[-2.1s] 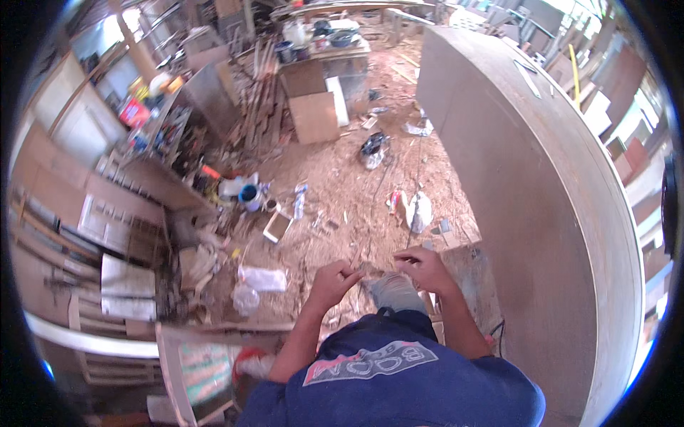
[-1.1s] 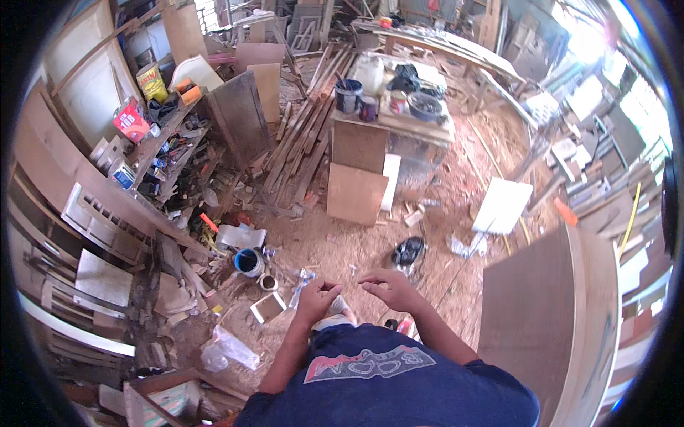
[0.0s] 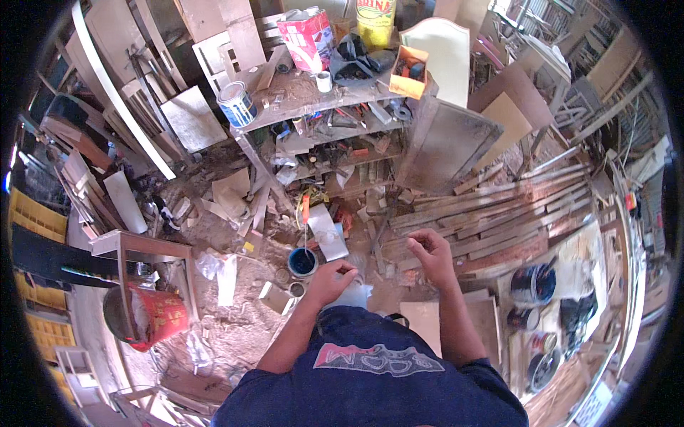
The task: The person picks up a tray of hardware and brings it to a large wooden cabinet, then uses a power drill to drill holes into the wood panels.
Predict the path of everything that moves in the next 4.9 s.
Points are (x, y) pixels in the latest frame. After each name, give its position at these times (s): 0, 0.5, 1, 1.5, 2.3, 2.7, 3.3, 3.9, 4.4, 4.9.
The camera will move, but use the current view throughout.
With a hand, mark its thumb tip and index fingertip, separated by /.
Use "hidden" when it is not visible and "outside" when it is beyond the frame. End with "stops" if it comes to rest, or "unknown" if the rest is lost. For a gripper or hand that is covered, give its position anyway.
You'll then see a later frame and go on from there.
orange plastic hardware tray: (409, 72) (409, 72) (409, 72) (409, 72) (409, 72) (409, 72) (409, 72) (409, 72) (413, 73) (510, 139)
small metal fittings and screws: hidden hidden hidden hidden hidden (370, 145) (411, 173) (408, 187) hidden hidden
left hand: (356, 273)/(352, 269) (347, 144)/(344, 144) (345, 150)/(344, 151) (345, 150)/(344, 151) (294, 99)/(292, 99) (369, 146)/(368, 145) (411, 174)/(411, 170) (412, 189)/(412, 186) (395, 142)/(395, 142) (448, 175)/(448, 176)
right hand: (410, 242)/(412, 240) (378, 131)/(380, 130) (361, 76)/(373, 65) (360, 85)/(366, 72) (373, 135)/(371, 125) (375, 145)/(376, 142) (417, 172)/(418, 174) (447, 124)/(440, 131) (418, 99)/(414, 100) (494, 183)/(505, 185)

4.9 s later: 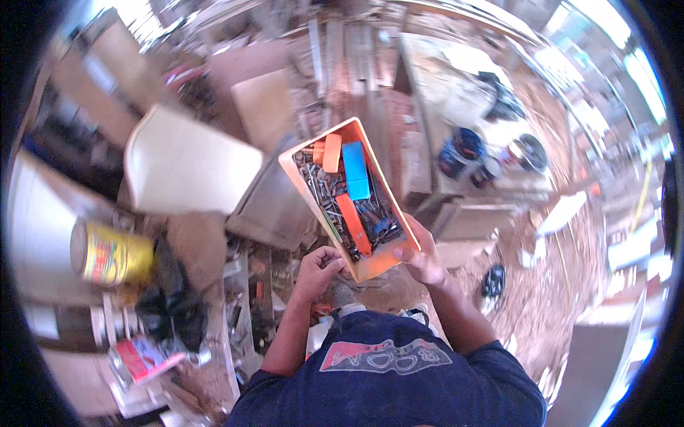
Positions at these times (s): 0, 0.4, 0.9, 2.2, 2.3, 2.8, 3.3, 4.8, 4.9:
orange plastic hardware tray: (347, 199) (557, 286) (564, 386) hidden hidden hidden hidden hidden hidden
left hand: (342, 260)/(341, 258) (509, 290)/(510, 288) (546, 366)/(547, 365) outside outside unknown
right hand: (398, 252)/(391, 214) (536, 332)/(544, 307) (538, 405)/(545, 397) unknown

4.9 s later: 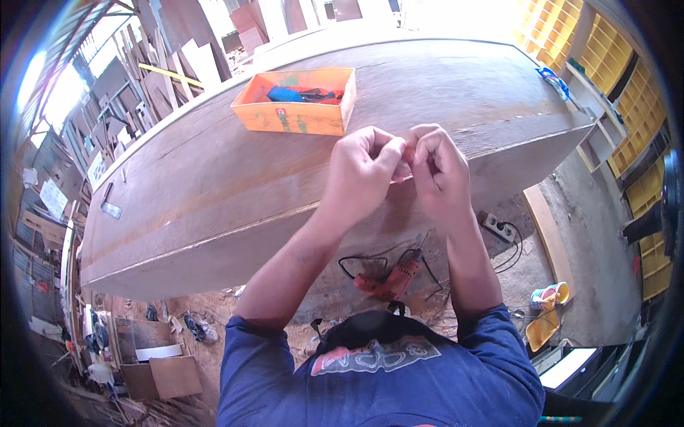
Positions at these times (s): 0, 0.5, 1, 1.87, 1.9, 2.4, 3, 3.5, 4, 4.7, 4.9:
small metal fittings and screws: (406, 160) (421, 115) (419, 111) (425, 113) (425, 113) (426, 114) (428, 119) (440, 102) (434, 111) (426, 114) (421, 119)
left hand: (396, 143)/(401, 154) (414, 117)/(414, 112) (416, 112)/(411, 103) (426, 115)/(418, 112) (425, 114)/(417, 109) (421, 114)/(419, 114) (428, 102)/(427, 109) (433, 108)/(433, 98) (432, 108)/(423, 87) (423, 107)/(420, 113) (422, 110)/(416, 116)
right hand: (414, 152)/(420, 158) (436, 114)/(439, 104) (433, 112)/(439, 89) (431, 119)/(441, 97) (431, 118)/(441, 96) (432, 114)/(438, 97) (439, 114)/(442, 111) (451, 104)/(455, 96) (444, 109)/(452, 94) (436, 113)/(444, 94) (431, 121)/(436, 92)

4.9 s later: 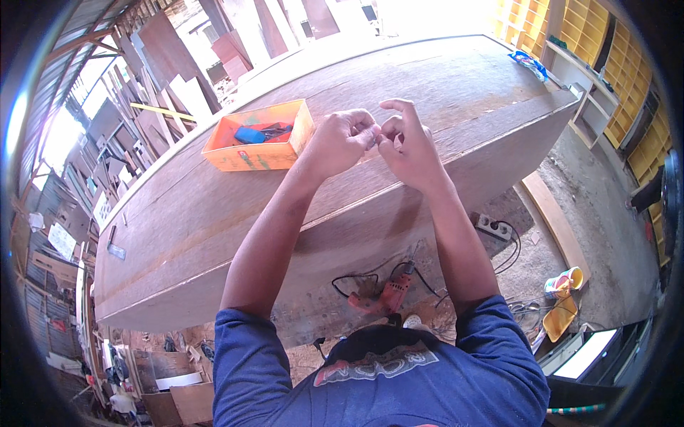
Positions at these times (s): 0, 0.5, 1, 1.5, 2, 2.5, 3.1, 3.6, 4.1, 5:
red corded power drill: (392, 292) (392, 292) (392, 292) (392, 292) (392, 292) (392, 292) (392, 292) (392, 292) (392, 292) (406, 306)
left hand: (376, 128)/(373, 135) (384, 124)/(386, 132) (352, 115)/(353, 113) (355, 121)/(353, 119) (360, 127)/(358, 123) (359, 123)/(362, 119) (364, 125)/(365, 119) (375, 138)/(374, 128) (377, 143)/(375, 138) (389, 296)/(391, 293)
right hand: (387, 138)/(387, 106) (390, 139)/(387, 108) (392, 130)/(386, 117) (386, 131)/(385, 126) (392, 125)/(391, 122) (392, 125)/(390, 121) (393, 125)/(390, 121) (397, 119)/(399, 111) (430, 197)/(435, 192) (398, 312)/(420, 308)

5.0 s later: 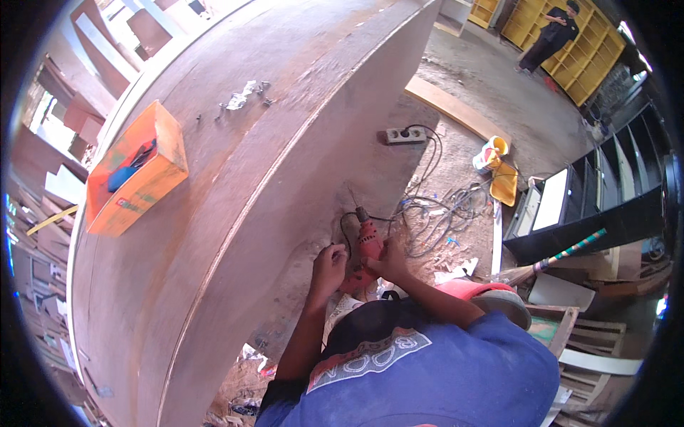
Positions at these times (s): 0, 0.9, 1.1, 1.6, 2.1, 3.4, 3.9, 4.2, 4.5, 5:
red corded power drill: (368, 251) (516, 165) (520, 163) (511, 111) (505, 58) (489, 18) (491, 13) (491, 15) (493, 20) (497, 21)
left hand: (349, 253)/(348, 249) (510, 125)/(515, 135) (506, 117)/(517, 132) (496, 71)/(507, 84) (482, 32)/(493, 41) (469, 1)/(469, 5) outside/(469, 1) (472, 1)/(470, 2) (477, 4)/(475, 5) (480, 5)/(479, 7)
right hand: (366, 261)/(381, 245) (509, 198)/(507, 180) (516, 189)/(513, 172) (509, 140)/(505, 131) (515, 74)/(502, 73) (500, 31)/(490, 31) (503, 25)/(493, 26) (504, 28)/(492, 26) (501, 33)/(487, 31) (505, 34)/(494, 33)

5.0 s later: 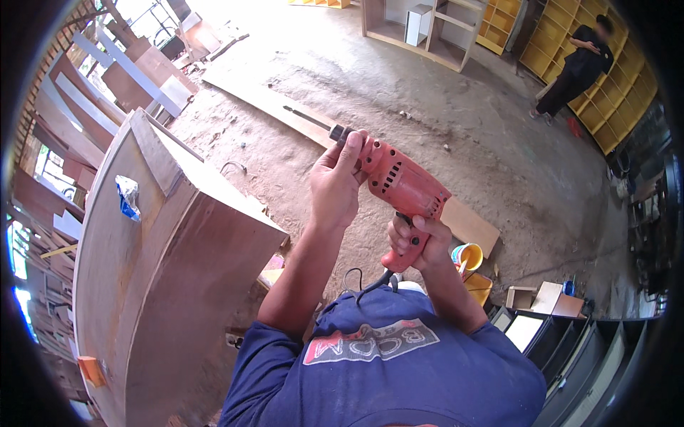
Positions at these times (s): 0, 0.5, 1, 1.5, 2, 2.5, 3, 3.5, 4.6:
red corded power drill: (402, 185) (394, 182) (370, 196) (366, 199) (359, 198) (361, 203) (358, 204) (363, 206) (364, 226)
left hand: (354, 137)/(364, 135) (344, 141)/(354, 138) (331, 148)/(350, 154) (328, 151)/(346, 156) (321, 150)/(332, 156) (330, 150)/(340, 155) (324, 154)/(335, 155) (331, 156)/(343, 158) (347, 170)/(368, 169)
right hand: (422, 217)/(398, 207) (412, 217)/(390, 201) (375, 235)/(372, 206) (372, 233)/(375, 192) (368, 239)/(363, 210) (365, 248)/(369, 239) (362, 246)/(365, 231) (368, 251)/(369, 232) (390, 247)/(369, 250)

